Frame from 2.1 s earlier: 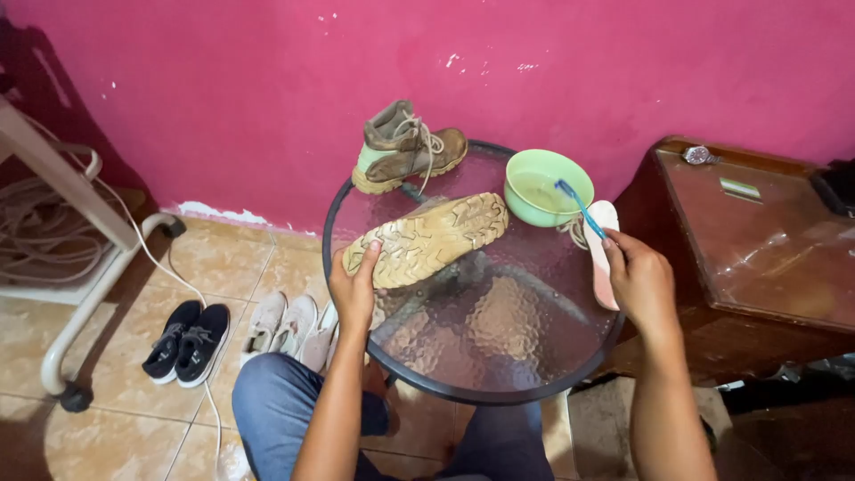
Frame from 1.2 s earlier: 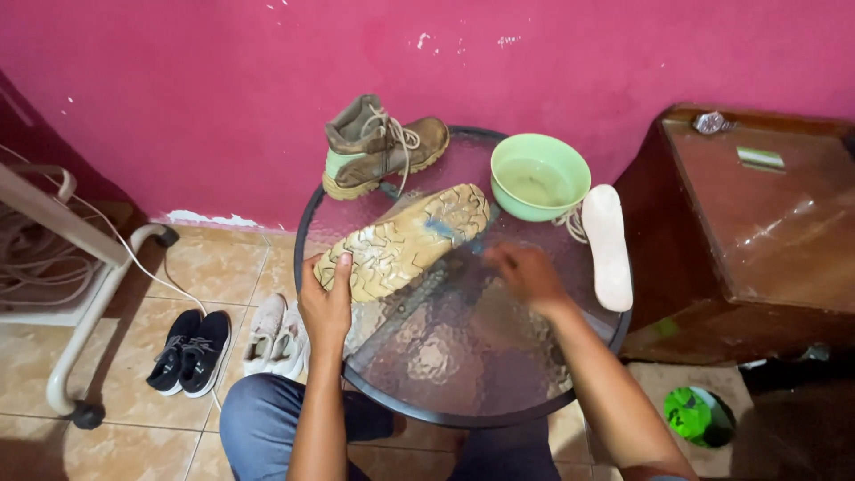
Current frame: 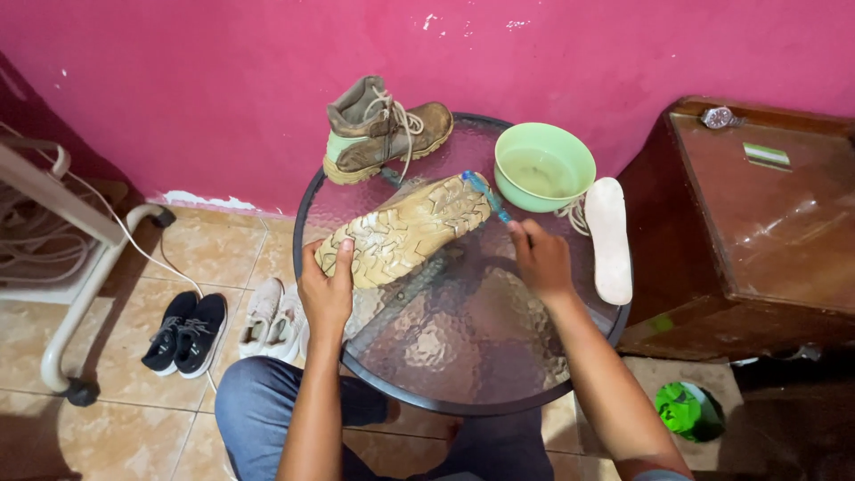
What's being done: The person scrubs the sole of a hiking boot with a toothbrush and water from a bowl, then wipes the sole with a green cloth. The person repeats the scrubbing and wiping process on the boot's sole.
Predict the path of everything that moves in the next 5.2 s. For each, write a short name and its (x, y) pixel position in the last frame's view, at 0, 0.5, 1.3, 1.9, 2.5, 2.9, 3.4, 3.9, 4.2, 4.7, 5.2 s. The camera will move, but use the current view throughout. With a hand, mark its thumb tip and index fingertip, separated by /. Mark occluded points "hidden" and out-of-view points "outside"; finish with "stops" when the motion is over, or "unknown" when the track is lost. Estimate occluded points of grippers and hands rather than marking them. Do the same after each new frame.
brown hiking boot with tan sole: (405, 230) (404, 234) (406, 222) (415, 249) (417, 240) (414, 240) (414, 238) (413, 236) (413, 233) (411, 234) (406, 228)
blue toothbrush: (497, 207) (490, 214) (482, 224) (504, 219) (502, 215) (494, 222) (492, 208) (488, 201) (507, 206) (503, 197) (503, 200)
left hand: (344, 241)/(329, 242) (345, 245)/(321, 242) (389, 279)/(348, 212) (383, 305)/(347, 234) (379, 298)/(351, 229) (380, 295)/(348, 227) (382, 294)/(347, 225) (382, 290)/(346, 226) (381, 291)/(346, 225) (379, 291)/(345, 225) (379, 289)/(340, 218)
right hand: (509, 229)/(515, 244) (505, 231)/(509, 249) (498, 242)/(496, 244) (523, 219)/(529, 228) (518, 219)/(534, 220) (509, 224)/(519, 228) (505, 212)/(524, 227) (500, 209)/(524, 228) (520, 214)/(539, 231) (513, 204)/(525, 219) (516, 211)/(530, 231)

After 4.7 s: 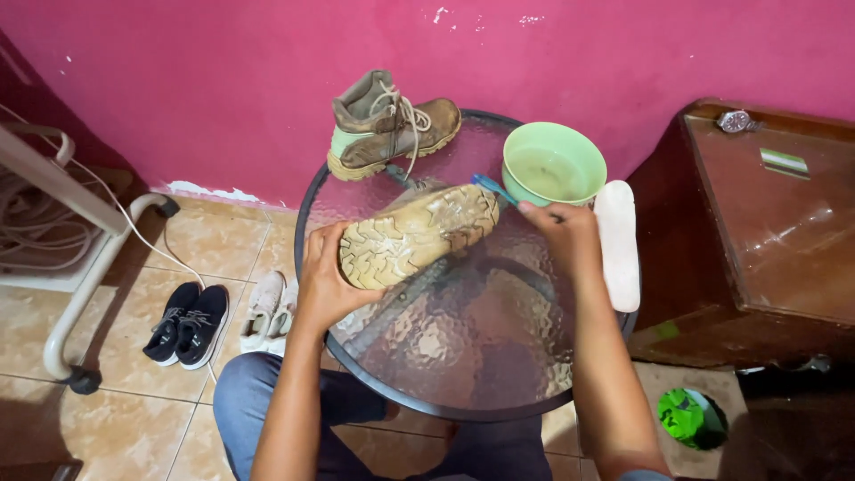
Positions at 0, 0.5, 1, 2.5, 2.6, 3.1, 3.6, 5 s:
blue toothbrush: (512, 200) (512, 204) (527, 214) (493, 207) (484, 232) (508, 208) (490, 210) (488, 212)
right hand: (522, 208)/(533, 223) (525, 216)/(539, 236) (540, 225)/(554, 236) (506, 216)/(521, 233) (503, 239)/(518, 249) (522, 219)/(537, 231) (505, 224)/(521, 244) (500, 228)/(512, 251)

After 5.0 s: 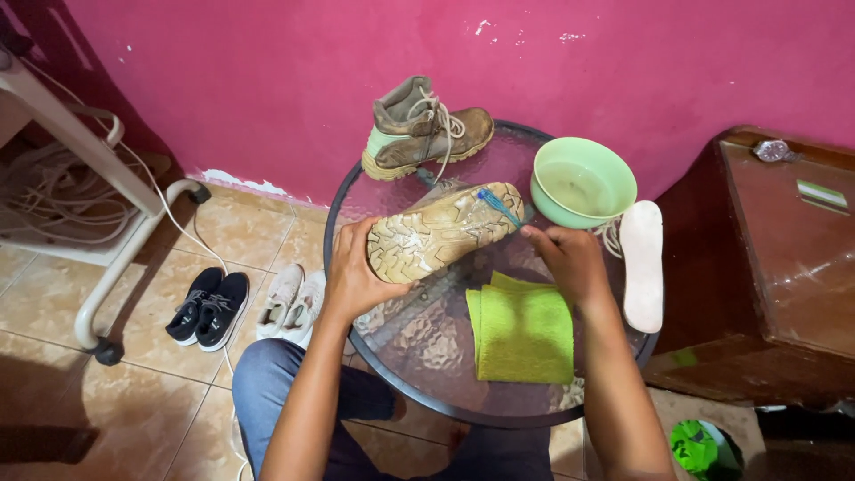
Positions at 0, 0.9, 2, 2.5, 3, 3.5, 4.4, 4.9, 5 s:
blue toothbrush: (513, 219) (502, 226) (509, 215) (500, 230) (507, 240) (528, 228) (521, 224) (523, 238) (535, 217)
right hand: (524, 235)/(534, 259) (515, 240)/(537, 268) (518, 231)/(538, 261) (513, 242)/(535, 267) (526, 253)/(541, 274) (545, 240)/(557, 260) (531, 237)/(550, 264) (538, 248)/(551, 269) (549, 229)/(562, 254)

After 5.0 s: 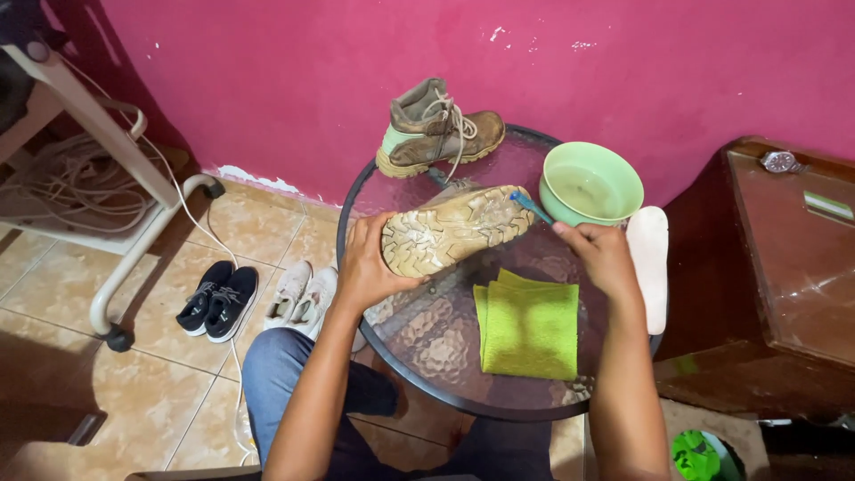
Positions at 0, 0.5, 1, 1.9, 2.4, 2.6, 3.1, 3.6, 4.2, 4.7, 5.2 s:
blue toothbrush: (545, 218) (528, 219) (523, 242) (557, 228) (601, 281) (696, 278) (500, 248) (552, 251) (508, 274) (462, 258) (584, 250)
green cloth: (528, 326) (528, 326) (528, 326) (528, 326) (534, 325) (589, 288) (510, 201) (525, 233) (519, 229) (516, 210) (555, 213)
right hand: (558, 229)/(570, 254) (539, 234)/(555, 263) (540, 253)/(554, 275) (565, 239)/(573, 265) (557, 321)/(589, 321) (619, 293)/(651, 306) (505, 239)/(501, 245) (536, 255)/(531, 251) (521, 271)/(506, 251) (497, 253)/(491, 251) (553, 233)/(552, 247)

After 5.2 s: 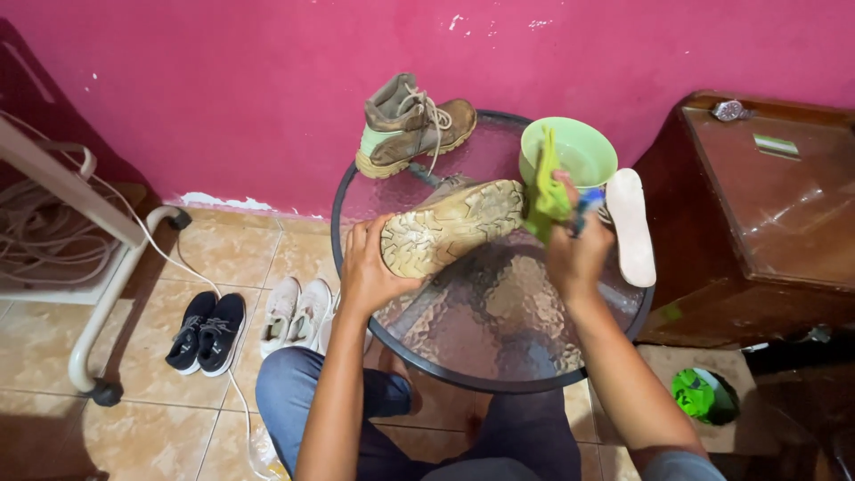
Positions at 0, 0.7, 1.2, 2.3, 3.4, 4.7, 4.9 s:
blue toothbrush: (580, 218) (571, 236) (481, 266) (525, 258) (490, 282) (518, 203) (519, 204)
green cloth: (548, 187) (541, 206) (507, 204) (522, 238) (510, 228) (572, 268) (572, 268)
right hand: (548, 206)/(550, 220) (558, 243)/(551, 232) (502, 251)/(500, 257) (535, 258)/(527, 256) (522, 266)/(511, 268) (536, 207)/(533, 207) (535, 206)/(538, 219)

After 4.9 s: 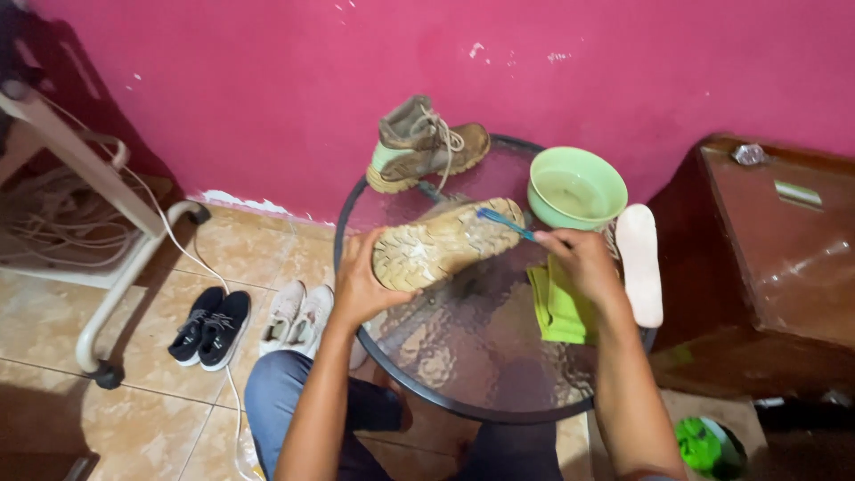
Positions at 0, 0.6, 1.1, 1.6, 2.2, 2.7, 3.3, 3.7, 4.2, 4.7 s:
blue toothbrush: (521, 231) (511, 227) (510, 249) (528, 244) (534, 237) (539, 248) (542, 249) (535, 258) (523, 251) (510, 265)
right hand: (537, 235)/(539, 248) (522, 239)/(524, 251) (528, 266)/(536, 273) (542, 264)/(552, 277) (544, 254)/(554, 268) (552, 271)/(552, 280) (550, 269)/(552, 277) (546, 282)/(543, 290) (537, 275)/(535, 282) (520, 288)/(519, 293)

